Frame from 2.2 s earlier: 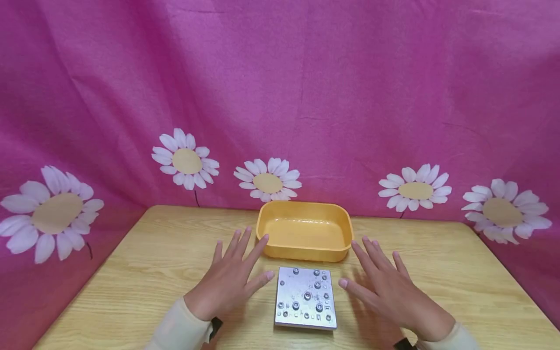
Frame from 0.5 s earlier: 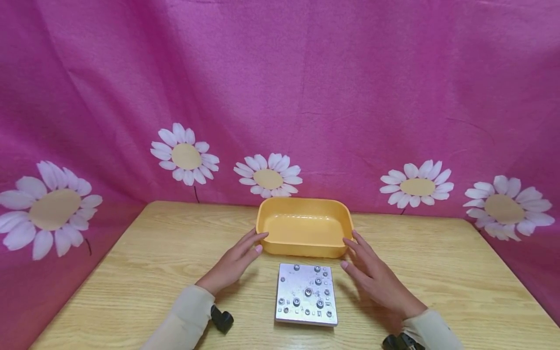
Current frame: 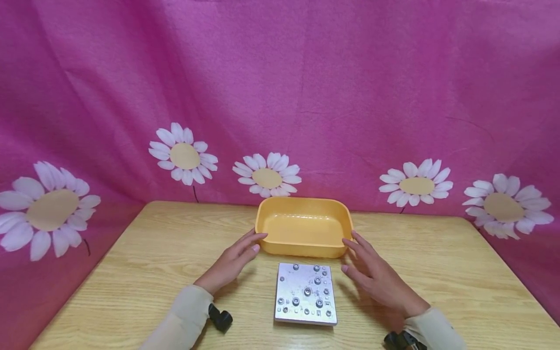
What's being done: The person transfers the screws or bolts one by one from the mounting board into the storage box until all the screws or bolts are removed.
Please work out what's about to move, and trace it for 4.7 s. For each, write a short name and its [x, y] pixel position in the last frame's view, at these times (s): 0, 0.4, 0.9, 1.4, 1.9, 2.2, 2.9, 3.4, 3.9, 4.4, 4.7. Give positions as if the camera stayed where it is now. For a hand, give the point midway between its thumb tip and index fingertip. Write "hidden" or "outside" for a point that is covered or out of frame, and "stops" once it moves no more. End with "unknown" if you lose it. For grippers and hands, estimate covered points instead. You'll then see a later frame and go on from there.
right hand: [343, 249] [342, 253] [342, 256] [341, 258] [341, 260] [341, 261] [343, 253] [331, 268] [323, 271] stops

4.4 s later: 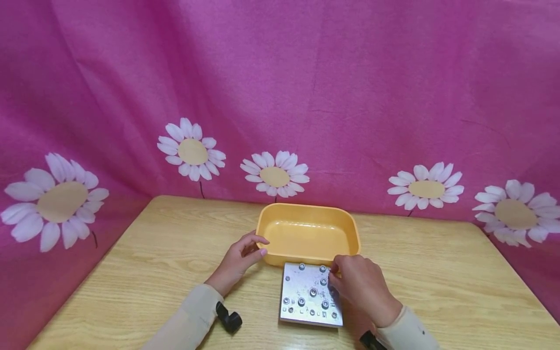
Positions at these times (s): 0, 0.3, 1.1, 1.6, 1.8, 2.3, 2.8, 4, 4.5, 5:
small metal bolt: [331, 273] [330, 273] [330, 272] [330, 270] [330, 269] [330, 259] [319, 237] [318, 246] stops
right hand: [331, 271] [331, 271] [331, 271] [332, 267] [332, 267] [333, 255] [324, 237] [323, 230] [325, 231] [336, 248]

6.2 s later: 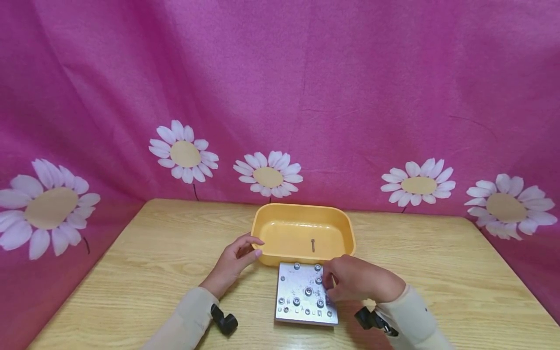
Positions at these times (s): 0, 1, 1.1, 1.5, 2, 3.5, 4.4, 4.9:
small metal bolt: [327, 291] [327, 290] [326, 290] [326, 289] [326, 286] [321, 260] [315, 246] [312, 242]
right hand: [328, 288] [328, 290] [328, 289] [328, 289] [327, 286] [324, 261] [320, 239] [316, 233]

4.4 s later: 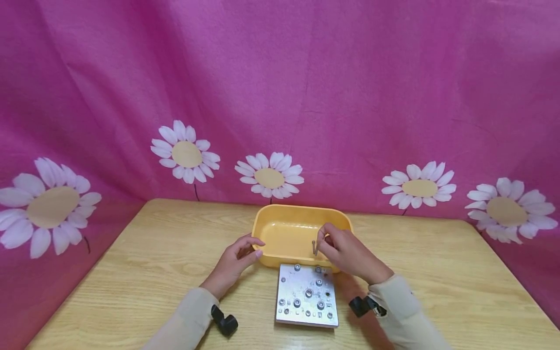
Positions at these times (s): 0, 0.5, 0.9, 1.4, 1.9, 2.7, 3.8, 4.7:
small metal bolt: [317, 248] [314, 243] [312, 246] [308, 248] [338, 257] stops
right hand: [321, 240] [317, 235] [314, 236] [311, 239] [311, 236] [324, 236] [338, 274] [335, 302]

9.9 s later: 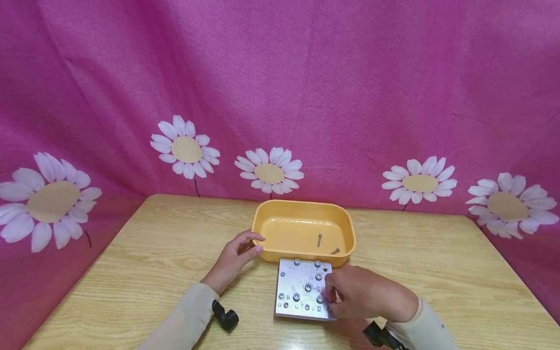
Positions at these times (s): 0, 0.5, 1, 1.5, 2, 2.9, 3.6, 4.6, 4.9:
small metal bolt: [331, 305] [333, 303] [332, 304] [332, 302] [329, 302] [320, 245] [315, 231] [314, 237] [314, 238]
right hand: [333, 300] [337, 297] [336, 296] [335, 294] [334, 293] [326, 244] [320, 229] [317, 233] [317, 235]

